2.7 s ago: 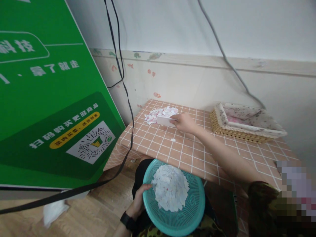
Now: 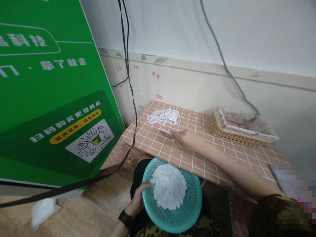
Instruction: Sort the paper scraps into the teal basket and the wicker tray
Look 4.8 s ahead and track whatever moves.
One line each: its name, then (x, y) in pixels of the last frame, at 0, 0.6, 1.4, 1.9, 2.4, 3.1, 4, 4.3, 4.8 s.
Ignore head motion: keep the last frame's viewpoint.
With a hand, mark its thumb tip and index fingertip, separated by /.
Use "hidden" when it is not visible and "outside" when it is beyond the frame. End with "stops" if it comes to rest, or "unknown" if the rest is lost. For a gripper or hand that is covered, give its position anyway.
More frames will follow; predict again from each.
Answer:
teal plastic basket: (172, 194) (172, 194) (171, 193) (165, 190) (166, 189) (164, 200) (164, 192) (158, 195) (156, 189)
white scraper card: (167, 133) (185, 126) (188, 128) (194, 135) (202, 128) (178, 123) (184, 135) (184, 120) (182, 123)
left hand: (150, 183)/(156, 183) (151, 183)/(156, 182) (151, 183)/(155, 183) (146, 180)/(151, 180) (146, 177)/(150, 178) (139, 191)/(144, 192) (142, 186)/(146, 183) (138, 188)/(141, 187) (138, 187)/(142, 185)
right hand: (175, 137)/(173, 137) (192, 126)/(190, 127) (195, 126)/(191, 127) (204, 134)/(198, 132) (209, 127)/(207, 124) (183, 124)/(180, 121) (192, 137)/(188, 130) (189, 121)/(187, 117) (187, 124)/(185, 119)

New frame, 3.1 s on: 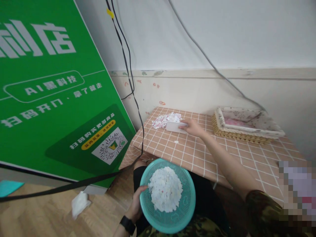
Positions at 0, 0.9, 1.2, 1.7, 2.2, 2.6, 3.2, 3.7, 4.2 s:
teal plastic basket: (168, 195) (167, 188) (164, 191) (163, 186) stops
white scraper card: (176, 127) (180, 137) (183, 123) (181, 126) (182, 130) (182, 130) (180, 132) (182, 134) (185, 134)
left hand: (147, 186)/(151, 187) (149, 182)/(153, 180) (146, 184)/(149, 184) (147, 183)/(150, 182) stops
right hand: (180, 127)/(178, 125) (187, 139)/(184, 133) (187, 124)/(185, 120) (185, 127)/(183, 123) (186, 129)/(183, 127) (186, 129)/(184, 127) (183, 131)/(182, 130) (185, 132)/(183, 130) (187, 131)/(186, 129)

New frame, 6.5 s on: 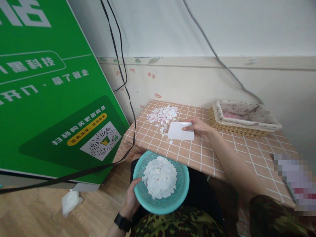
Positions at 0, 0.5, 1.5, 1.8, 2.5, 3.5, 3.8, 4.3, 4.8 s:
teal plastic basket: (161, 182) (161, 182) (161, 181) (161, 182) (160, 182) (155, 180) stops
white scraper card: (181, 131) (181, 132) (183, 130) (180, 131) (176, 135) (176, 131) (175, 132) (172, 134) (169, 138)
left hand: (142, 179)/(145, 179) (142, 178)/(146, 177) (140, 176)/(144, 174) (140, 177)/(145, 175) (140, 177)/(144, 176) (137, 180)/(140, 179) (137, 180)/(141, 180) (136, 178)/(139, 178) (136, 177)/(139, 175)
right hand: (184, 130)/(180, 126) (184, 131)/(180, 127) (187, 130)/(184, 128) (184, 130)/(181, 128) (182, 135)/(178, 133) (179, 131)/(177, 129) (179, 132)/(176, 131) (176, 134)/(173, 132) (173, 138)/(171, 137)

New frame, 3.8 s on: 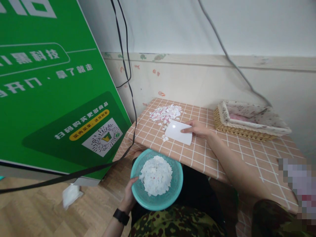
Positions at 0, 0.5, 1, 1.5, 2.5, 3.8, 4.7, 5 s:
white scraper card: (179, 132) (176, 133) (173, 137) (194, 115) (196, 128) (178, 119) (176, 121) (175, 123)
right hand: (183, 132)/(180, 130) (180, 133)/(177, 131) (178, 138)/(175, 137) (199, 114)/(197, 113) (199, 126)/(200, 128) (182, 117)/(183, 119) (180, 120)/(182, 121) (179, 121)/(181, 122)

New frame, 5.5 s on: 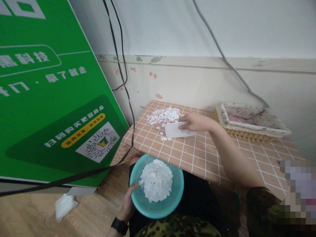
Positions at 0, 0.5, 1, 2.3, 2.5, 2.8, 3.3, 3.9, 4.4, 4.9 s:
white scraper card: (179, 130) (175, 131) (180, 125) (182, 129) (182, 127) (184, 128) (185, 130) (191, 130) (195, 127) (185, 133)
right hand: (181, 127)/(182, 128) (177, 129)/(179, 130) (183, 123)/(183, 124) (185, 127)/(187, 127) (185, 125)/(186, 126) (186, 127)/(188, 128) (188, 128)/(189, 129) (192, 127)/(195, 128) (196, 125)/(199, 126) (188, 133)/(185, 130)

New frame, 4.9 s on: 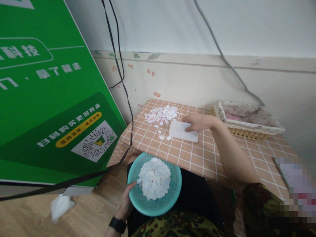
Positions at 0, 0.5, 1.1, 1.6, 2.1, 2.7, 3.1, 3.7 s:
white scraper card: (183, 131) (174, 131) (178, 130) (177, 129) (175, 129) (173, 131) (175, 132) (171, 129)
right hand: (186, 131)/(183, 128) (179, 130)/(177, 128) (181, 129)/(179, 126) (180, 128)/(178, 126) (179, 128)/(177, 127) (179, 130)/(175, 129) (180, 132)/(176, 130) (175, 128)/(172, 126)

